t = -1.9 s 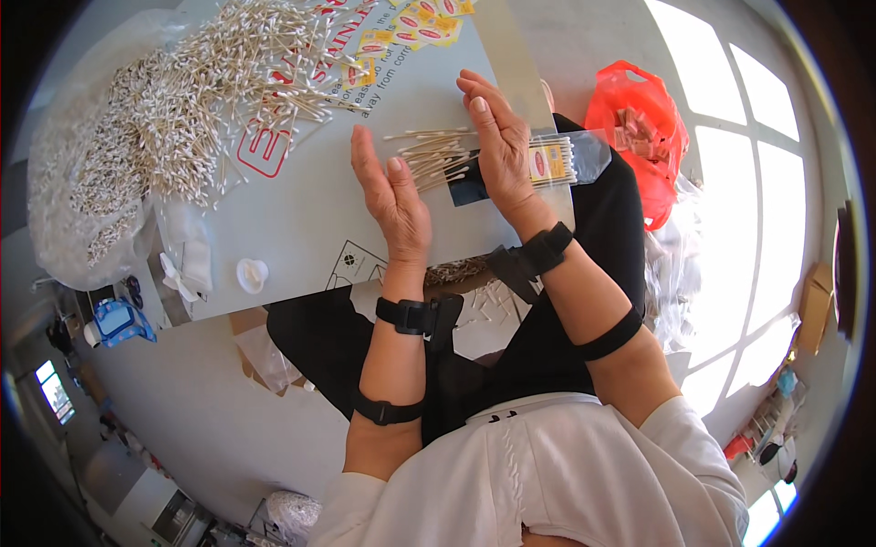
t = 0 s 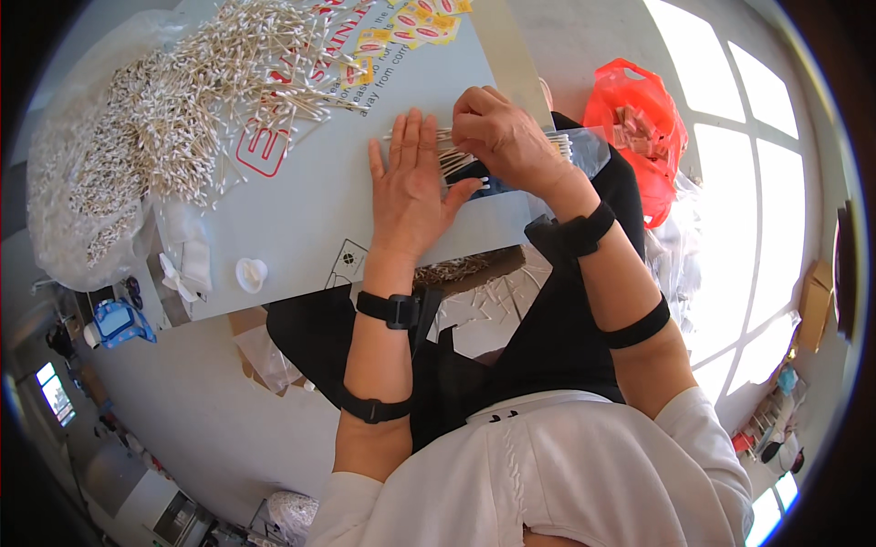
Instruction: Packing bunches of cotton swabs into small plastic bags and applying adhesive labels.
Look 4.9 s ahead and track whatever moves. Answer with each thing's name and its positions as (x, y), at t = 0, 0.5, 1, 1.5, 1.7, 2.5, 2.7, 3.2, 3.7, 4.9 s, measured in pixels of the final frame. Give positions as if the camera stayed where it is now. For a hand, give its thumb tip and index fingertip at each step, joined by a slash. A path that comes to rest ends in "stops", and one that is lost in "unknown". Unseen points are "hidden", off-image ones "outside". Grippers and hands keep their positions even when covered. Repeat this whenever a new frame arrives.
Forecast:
left hand: (475, 179)/(428, 118) (472, 180)/(422, 125) (482, 198)/(430, 138) (390, 152)/(356, 119) (391, 142)/(373, 107) (486, 195)/(446, 133) (486, 198)/(445, 131) (407, 133)/(380, 100) (399, 151)/(369, 108) (469, 233)/(418, 170)
right hand: (463, 143)/(462, 139) (460, 118)/(457, 119) (478, 134)/(463, 114) (490, 126)/(477, 97) (477, 114)/(464, 88) (510, 107)/(485, 87) (504, 115)/(478, 96) (484, 106)/(464, 86) (526, 110)/(502, 88) (497, 192)/(494, 179)

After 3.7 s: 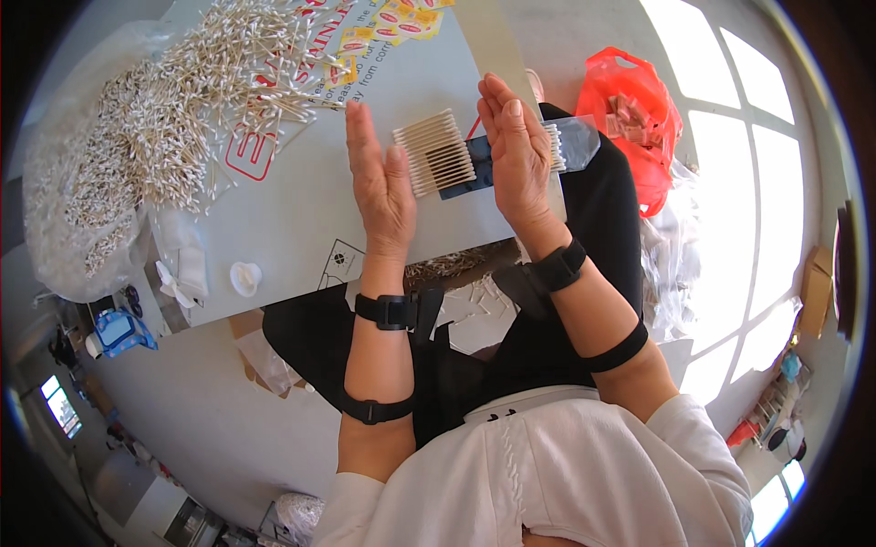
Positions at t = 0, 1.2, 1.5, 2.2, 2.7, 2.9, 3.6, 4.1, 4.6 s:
left hand: (385, 147)/(355, 105) (461, 227)/(407, 165) (466, 216)/(414, 153) unknown
right hand: (513, 100)/(489, 79) (488, 185)/(484, 172) (486, 180)/(483, 168) (483, 182)/(476, 168) (479, 171)/(475, 161) (478, 158)/(471, 145) (470, 143)/(463, 135) (458, 132)/(455, 126) (453, 144)/(454, 140)

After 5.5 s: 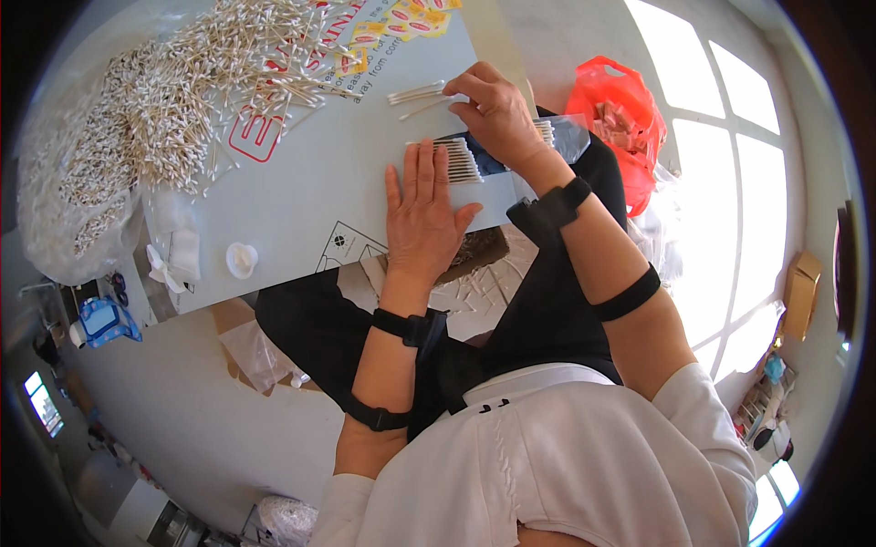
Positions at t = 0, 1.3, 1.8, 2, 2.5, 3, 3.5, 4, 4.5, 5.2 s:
bunch of cotton swabs: (446, 161) (448, 156) (450, 157) (447, 155) (476, 148) (485, 146) (514, 145) (519, 143) (512, 144) (510, 146)
small clear bag with yellow label: (553, 137) (553, 137) (553, 137) (553, 137) (545, 139) (538, 141) (527, 143) (534, 142) (525, 143) (521, 143)
left hand: (474, 203)/(440, 146) (467, 195)/(437, 136) (468, 194)/(437, 138) (465, 191)/(436, 138) (495, 183)/(463, 127) (501, 154)/(460, 108) (504, 134)/(474, 96) (512, 168)/(515, 156) (472, 191)/(472, 188) (481, 170)/(479, 171)
right hand: (453, 112)/(449, 97) (474, 152)/(473, 117) (468, 148)/(465, 117) (463, 149)/(460, 115) unknown

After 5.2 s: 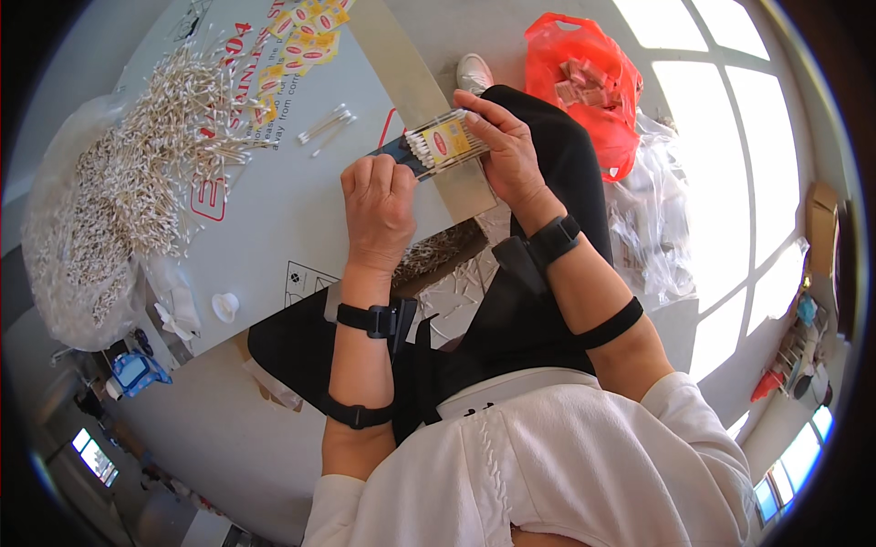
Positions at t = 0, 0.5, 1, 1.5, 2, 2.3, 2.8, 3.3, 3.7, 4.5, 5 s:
bunch of cotton swabs: (443, 142) (445, 140) (443, 140) (463, 135) stops
small clear bag with yellow label: (448, 139) (449, 137) (447, 138) (477, 130) stops
small bunch of cotton swabs: (326, 124) (326, 124) (326, 124) (326, 124) (338, 149) (345, 195) (342, 198) (345, 196) (347, 195) stops
left hand: (411, 179)/(405, 182) (439, 169)/(434, 166) (412, 137)/(385, 102) (305, 197)/(290, 184) (251, 193)/(236, 184) (302, 179)/(295, 170) (292, 142)/(289, 138) (241, 151)/(237, 132) (272, 133)/(265, 126) (290, 169)/(273, 141) (266, 170)/(257, 168)
right hand: (467, 115)/(456, 96) (466, 113)/(454, 96) (472, 110)/(450, 100) (377, 139)/(363, 112) (350, 151)/(345, 139) (358, 196)/(353, 187) (354, 199)/(349, 190) (357, 197)/(351, 188) (356, 196)/(352, 188) (321, 151)/(312, 137) (341, 133)/(341, 125)

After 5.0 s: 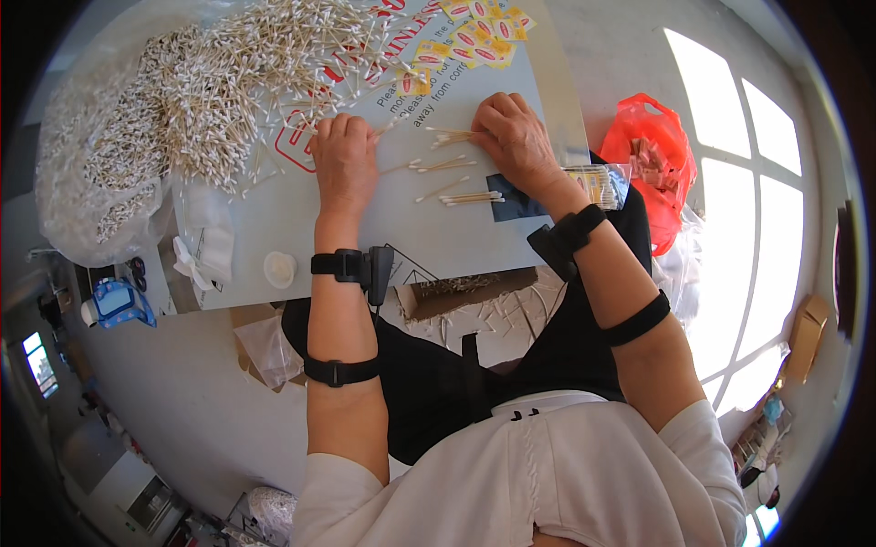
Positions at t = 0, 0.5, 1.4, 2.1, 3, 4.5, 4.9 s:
small bunch of cotton swabs: (471, 198) (471, 198) (464, 176) (466, 181) (473, 181) (485, 186) (485, 186)
left hand: (375, 140)/(369, 134) (429, 132)/(428, 123) (422, 171)/(415, 140) (443, 184)/(438, 178) (472, 203)/(463, 163) (476, 202)/(480, 198) (477, 201)/(481, 197)
right hand: (475, 138)/(480, 131) (469, 160)/(475, 158) (497, 152)/(490, 126) (513, 152)/(504, 138) (524, 149)/(508, 137) (530, 161)/(510, 142) (523, 163)/(510, 144)

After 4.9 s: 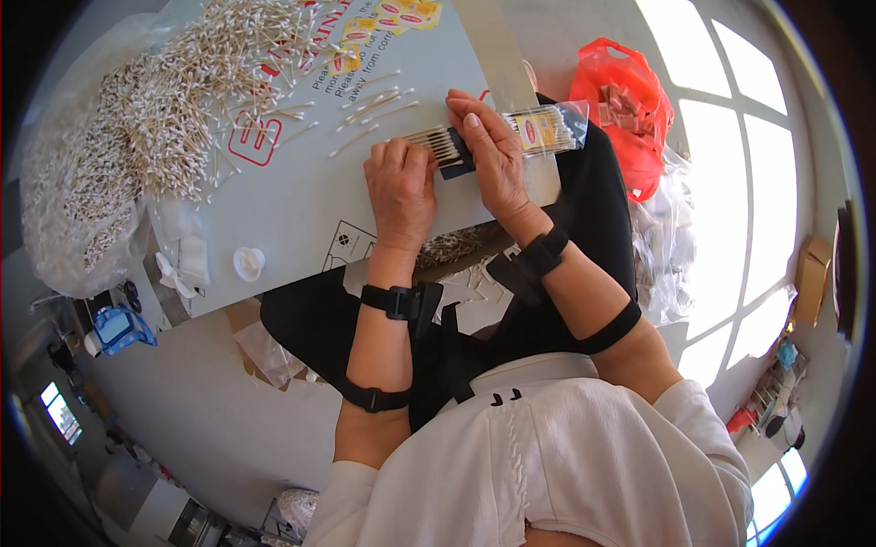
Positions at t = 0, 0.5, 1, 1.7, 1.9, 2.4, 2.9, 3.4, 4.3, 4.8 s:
left hand: (429, 165)/(431, 160) (426, 162)/(429, 159) (424, 158)/(427, 152) (416, 150)/(388, 118) (424, 152)/(392, 121) (387, 137)/(387, 128) (409, 123)/(410, 113) (389, 132)/(388, 103) (469, 194)/(423, 133) (468, 192)/(423, 133)
right hand: (467, 117)/(452, 101) (454, 147)/(441, 124) (451, 143)/(446, 138) (464, 122)/(454, 101) (464, 123)/(452, 101) (476, 116)/(461, 99) (477, 115)/(461, 100) (460, 117)/(450, 97) (486, 153)/(484, 140) (478, 164)/(476, 159)

